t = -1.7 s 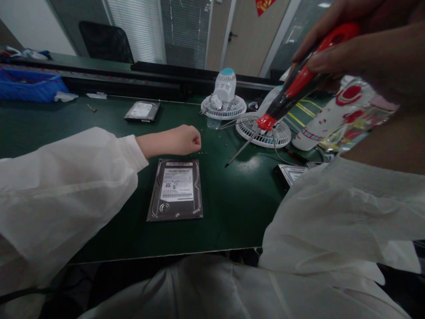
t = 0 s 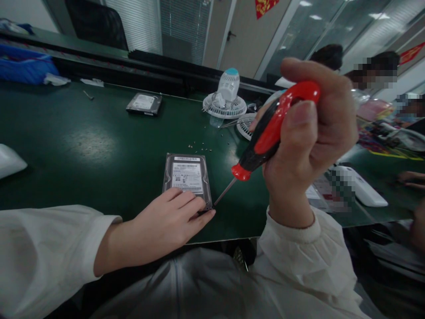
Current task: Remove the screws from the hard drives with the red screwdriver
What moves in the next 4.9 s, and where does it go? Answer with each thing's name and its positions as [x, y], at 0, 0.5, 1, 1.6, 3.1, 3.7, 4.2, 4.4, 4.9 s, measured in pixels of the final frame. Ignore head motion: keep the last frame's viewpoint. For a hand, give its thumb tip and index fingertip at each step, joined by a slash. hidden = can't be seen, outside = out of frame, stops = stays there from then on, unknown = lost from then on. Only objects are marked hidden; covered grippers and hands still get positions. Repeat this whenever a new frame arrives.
red and black screwdriver: hidden [257, 148] [247, 147] [249, 151] [264, 161] [261, 151] [263, 150] [263, 150] [267, 153]
left hand: [196, 216]/[213, 212] [198, 217]/[214, 211] [197, 216]/[214, 211] [198, 217]/[213, 212] [199, 211]/[199, 209] [198, 211]/[202, 209] stops

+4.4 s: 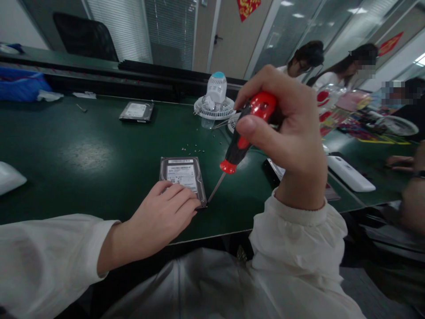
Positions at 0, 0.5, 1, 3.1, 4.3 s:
red and black screwdriver: [239, 146] [242, 148] [241, 147] [282, 129] hidden
left hand: [195, 209]/[198, 206] [195, 208]/[198, 205] [194, 208]/[197, 205] [204, 195]/[207, 204] [166, 151]/[170, 148]
right hand: [234, 128]/[237, 116] [241, 130]/[234, 114] [240, 128]/[239, 117] [302, 96]/[290, 100] unknown

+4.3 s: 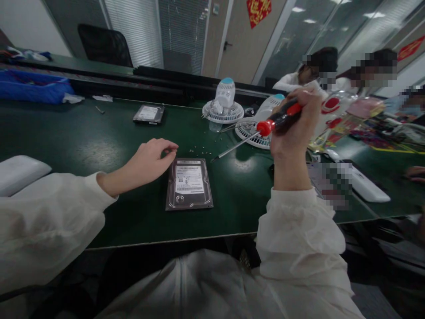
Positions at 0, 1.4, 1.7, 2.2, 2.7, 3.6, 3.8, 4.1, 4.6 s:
red and black screwdriver: hidden [169, 104] [169, 105] [167, 104] [176, 108] stops
left hand: [176, 152]/[179, 149] [169, 157]/[177, 157] stops

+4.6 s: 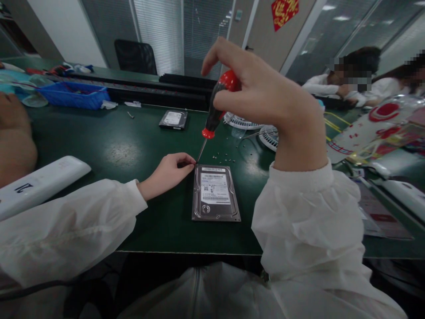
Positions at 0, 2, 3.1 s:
red and black screwdriver: [214, 118] [263, 94] [212, 130]
left hand: [196, 165]/[197, 165] [196, 158]/[196, 159] [196, 189]/[191, 190]
right hand: [212, 94]/[202, 82] [288, 47]/[266, 49] [208, 102]/[210, 101]

